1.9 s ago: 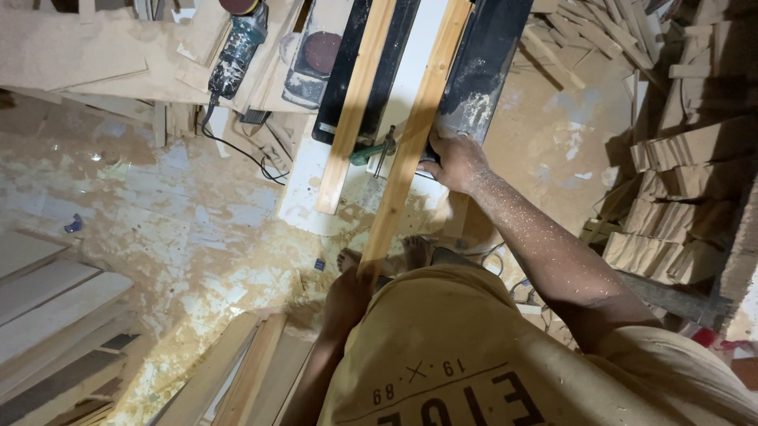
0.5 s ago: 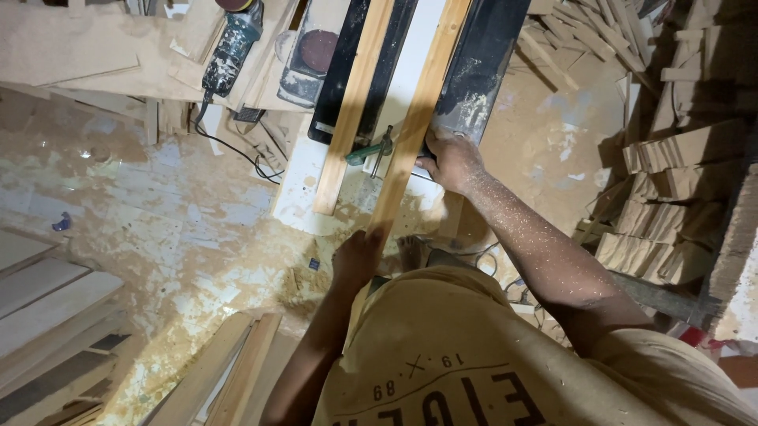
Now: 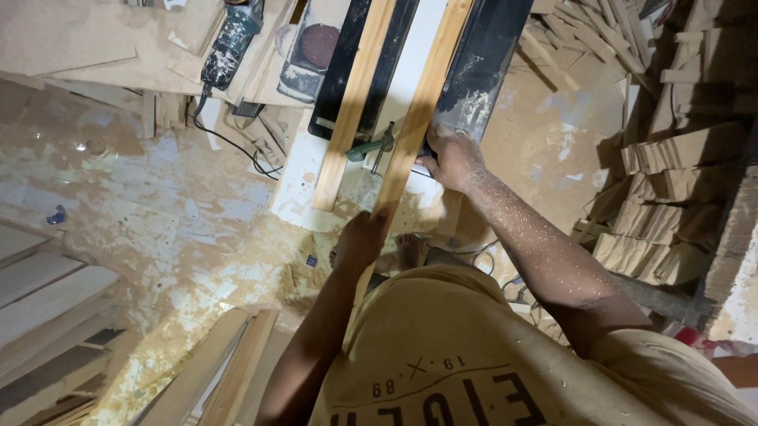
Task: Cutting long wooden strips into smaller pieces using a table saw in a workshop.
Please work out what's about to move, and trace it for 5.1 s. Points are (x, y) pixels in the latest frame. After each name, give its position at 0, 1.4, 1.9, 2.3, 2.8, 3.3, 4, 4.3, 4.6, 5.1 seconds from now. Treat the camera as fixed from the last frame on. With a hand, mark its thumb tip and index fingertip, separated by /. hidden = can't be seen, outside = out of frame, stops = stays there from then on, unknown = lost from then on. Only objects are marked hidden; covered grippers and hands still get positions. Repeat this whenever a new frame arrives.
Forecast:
narrow wooden strip: (424, 104) (438, 70) (438, 78) (428, 96) (431, 85) (434, 77) (515, 116) (499, 218) (675, 163) (453, 197)
left hand: (376, 236)/(383, 214) (401, 171)/(394, 189) (403, 200)/(387, 217) (381, 242)/(379, 220) (390, 238)/(385, 214) (396, 190)/(391, 214) (351, 264)/(356, 243) (318, 227)/(341, 254) (409, 272)/(393, 237) (359, 342)/(357, 345)
right hand: (419, 160)/(426, 141) (418, 177)/(425, 142) (418, 177)/(426, 140) (419, 172)/(429, 145) (415, 175)/(428, 144) (413, 174)/(424, 138) (470, 196)/(450, 171) (535, 202)/(525, 197) (581, 196)/(572, 185) (446, 209)/(439, 204)

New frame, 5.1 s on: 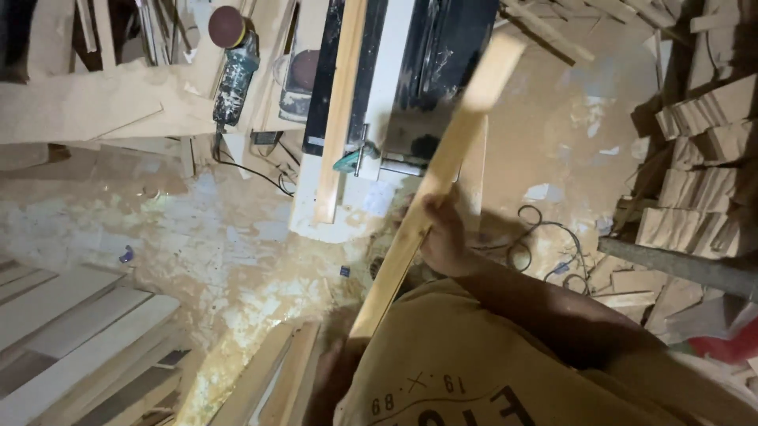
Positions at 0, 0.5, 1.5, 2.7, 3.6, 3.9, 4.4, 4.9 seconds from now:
narrow wooden strip: (436, 189) (384, 237) (377, 216) (385, 177) (395, 146) (395, 140) (398, 127) (402, 113)
left hand: (363, 342)/(364, 346) (354, 393)/(346, 390) (349, 360)/(343, 378) (353, 321)/(360, 342) (365, 278)/(364, 301) (368, 272)/(368, 291) (371, 280)/(370, 270) (374, 263)/(375, 254)
right hand: (422, 202)/(419, 198) (383, 232)/(392, 199) (387, 212)/(396, 166) (386, 183)/(400, 149) (404, 192)/(405, 156) (404, 192)/(405, 150) stops

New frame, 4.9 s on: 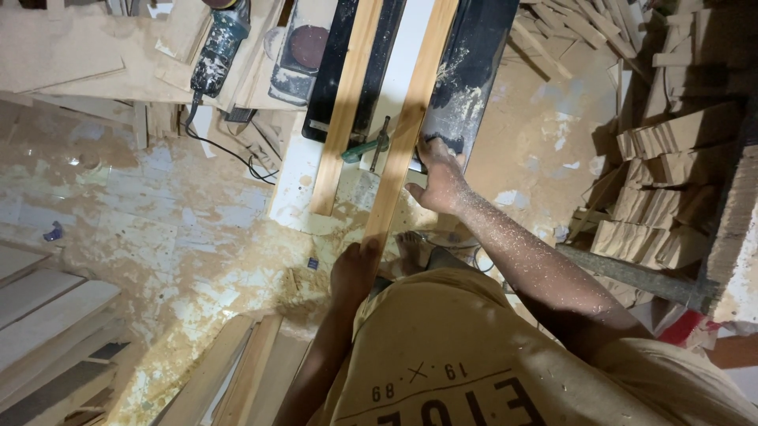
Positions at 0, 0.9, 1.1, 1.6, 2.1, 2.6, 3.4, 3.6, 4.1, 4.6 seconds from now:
narrow wooden strip: (415, 106) (416, 95) (419, 92) (418, 91) (420, 84) (420, 73) (446, 78) (348, 62) (339, 9) (335, 24)
thin wooden offcut: hidden hidden hidden hidden (435, 98) (554, 108) (666, 40) hidden hidden hidden
left hand: (369, 259)/(371, 249) (383, 241)/(377, 229) (383, 240)/(379, 226) (386, 230)/(380, 221) (384, 223)/(386, 210) (388, 184)/(387, 205) (373, 284)/(354, 290) (344, 265)/(335, 258) (334, 178)/(315, 162) (322, 148)/(298, 122)
right hand: (408, 188)/(415, 140) (419, 177)/(420, 174) (420, 178)/(424, 177) (409, 207)/(412, 204) (396, 216)/(399, 210) (453, 196)/(455, 200) (666, 118)/(675, 115) outside (522, 272)/(526, 258) (539, 317)/(549, 316)

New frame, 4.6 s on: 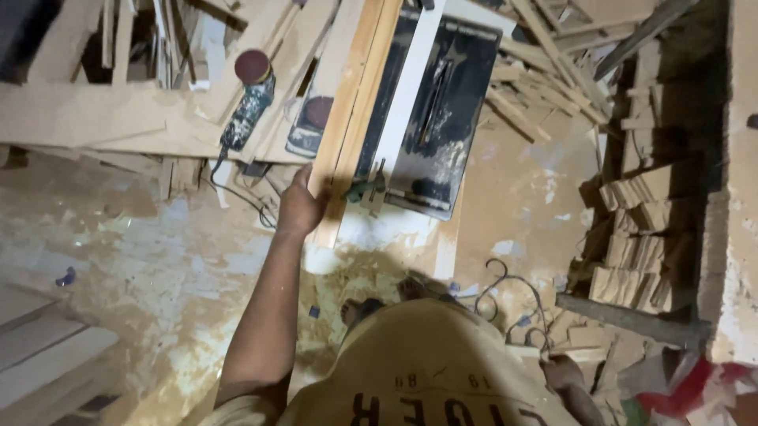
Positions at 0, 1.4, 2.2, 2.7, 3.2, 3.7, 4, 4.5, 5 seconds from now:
narrow wooden strip: (343, 95) (336, 164) stops
wide wooden plank: (258, 387) (258, 387) (258, 387) (258, 387) outside outside outside (353, 339) (443, 266)
left hand: (329, 184)/(310, 164) outside outside outside outside outside outside outside/(271, 372) (298, 406)/(251, 396)
right hand: (538, 357)/(549, 357) (502, 309)/(492, 306) (436, 326)/(435, 319) (410, 349)/(406, 330) (437, 348)/(430, 331) (331, 396)/(327, 377) outside (384, 339)/(377, 337) (460, 274)/(457, 272)

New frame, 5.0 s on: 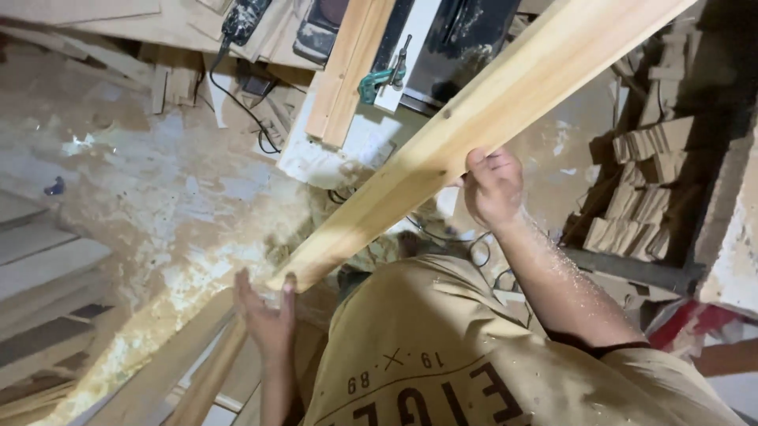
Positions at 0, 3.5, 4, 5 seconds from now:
wide wooden plank: (456, 140) (386, 195) (395, 181) (407, 146)
right hand: (474, 146)/(469, 150) (428, 140)/(449, 95) (431, 122)/(455, 99) (446, 86)/(473, 93)

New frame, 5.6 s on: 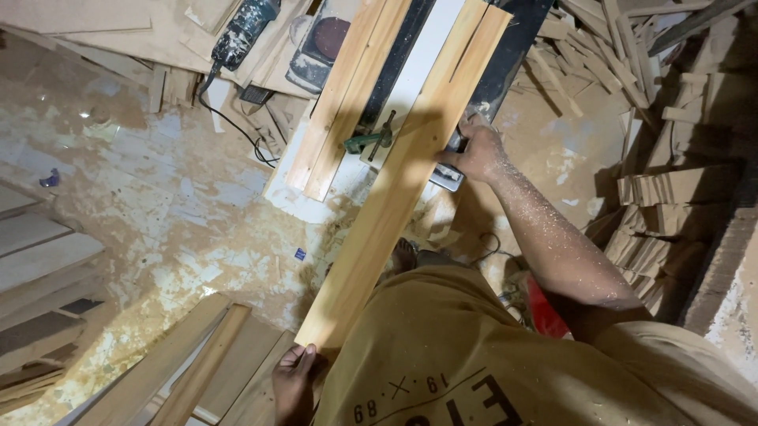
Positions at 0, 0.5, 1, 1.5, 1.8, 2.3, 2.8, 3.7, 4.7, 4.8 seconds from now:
wide wooden plank: (406, 169) (413, 157) (420, 145) (424, 134) (427, 128) (430, 121) (433, 112) (438, 99) (445, 84) (445, 84)
left hand: (314, 345)/(316, 362) (323, 331)/(325, 344) (328, 317)/(332, 316) (336, 304)/(339, 310) (341, 293)/(341, 300) (347, 280)/(350, 287) (353, 267)/(357, 279) (365, 240)/(363, 246) (374, 211)/(370, 221) (378, 207)/(375, 217)
right hand: (430, 157)/(469, 145) (442, 138)/(461, 145) (439, 159)/(460, 121) (444, 150)/(457, 127) (445, 150)/(450, 134) (445, 149)/(458, 124) (448, 152)/(457, 122) (447, 152)/(455, 124) (441, 155)/(453, 119) (440, 155)/(452, 122)

